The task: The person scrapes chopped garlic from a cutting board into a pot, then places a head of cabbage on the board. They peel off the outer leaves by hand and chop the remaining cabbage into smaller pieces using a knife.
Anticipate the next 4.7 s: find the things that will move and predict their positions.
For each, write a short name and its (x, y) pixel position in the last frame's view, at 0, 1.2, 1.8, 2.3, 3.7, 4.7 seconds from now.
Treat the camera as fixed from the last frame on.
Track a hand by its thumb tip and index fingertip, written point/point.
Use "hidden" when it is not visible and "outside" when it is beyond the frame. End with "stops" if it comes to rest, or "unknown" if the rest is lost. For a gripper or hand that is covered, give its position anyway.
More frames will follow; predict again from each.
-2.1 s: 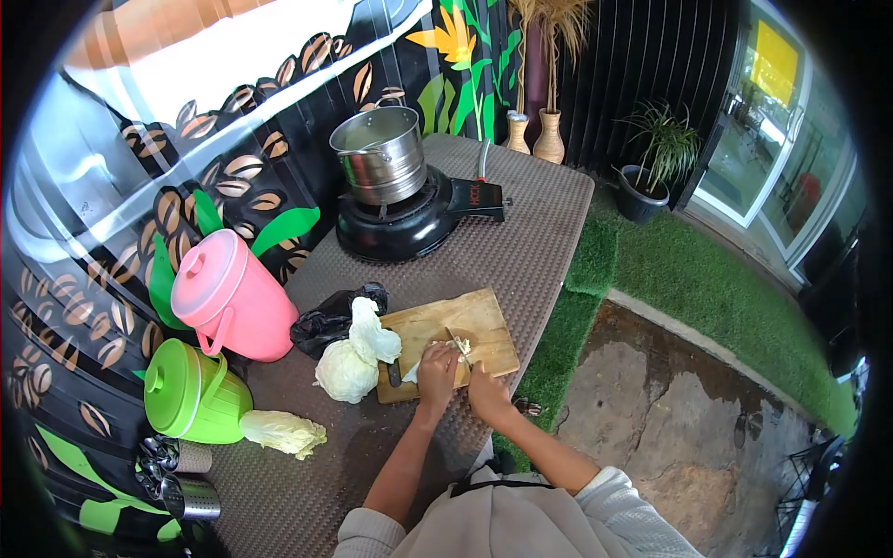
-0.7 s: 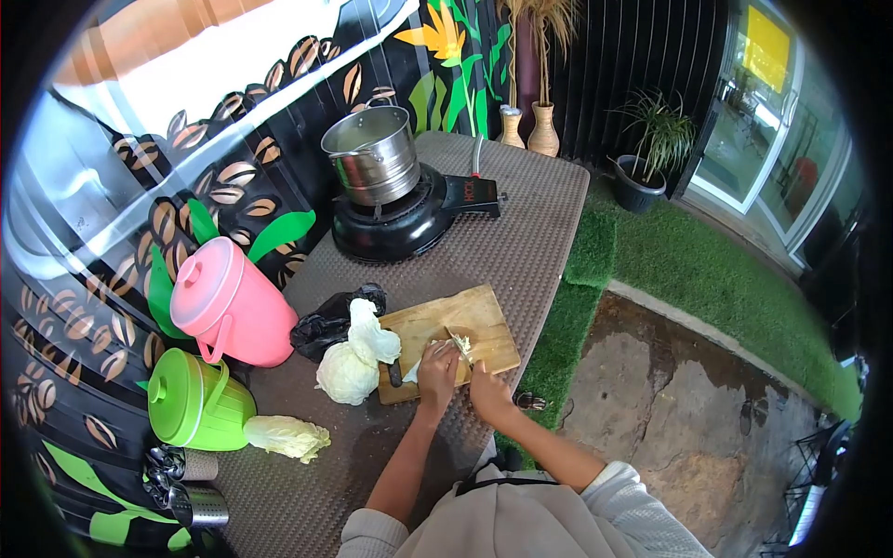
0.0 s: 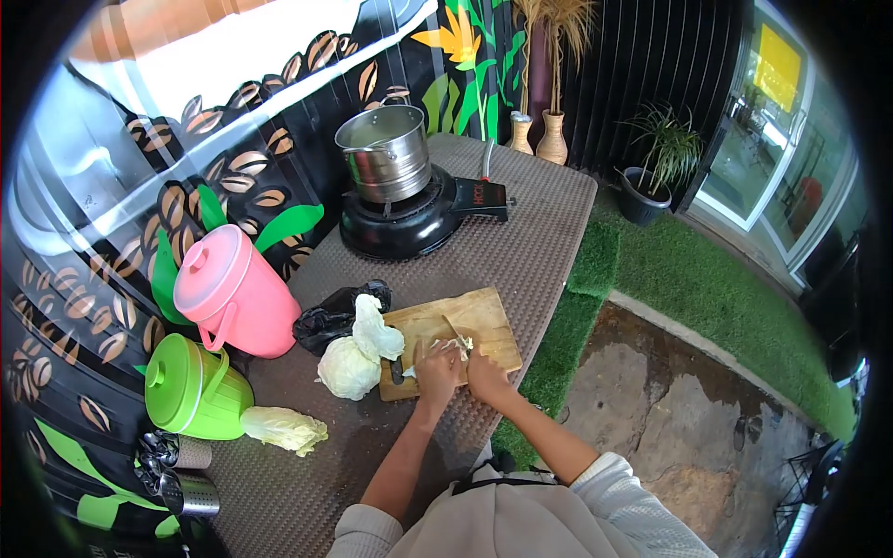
right hand: (474, 368)/(479, 361) (474, 375)/(479, 368) (473, 374)/(476, 360) (475, 373)/(479, 357) (471, 391)/(477, 380) (475, 384)/(480, 373)

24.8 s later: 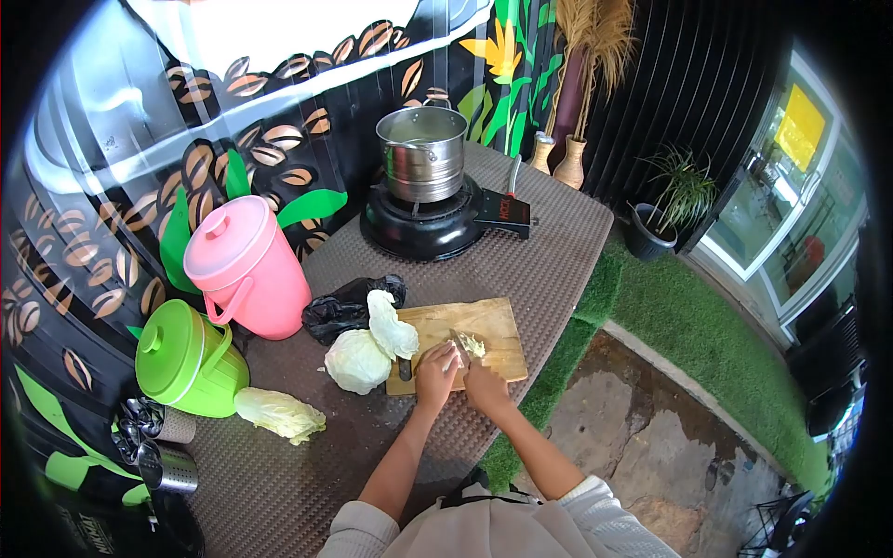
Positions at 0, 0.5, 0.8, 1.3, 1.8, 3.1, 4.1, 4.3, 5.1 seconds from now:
small folded cabbage leaf: (453, 357) (452, 357) (450, 356) (452, 356) (452, 357) (449, 359) (444, 354) (445, 355) (437, 347)
right hand: (465, 375)/(473, 363) (470, 380)/(478, 374) (465, 371)/(472, 365) (470, 375)/(477, 364) (473, 378)/(481, 373) (468, 377)/(474, 368) (473, 383)/(484, 381) stops

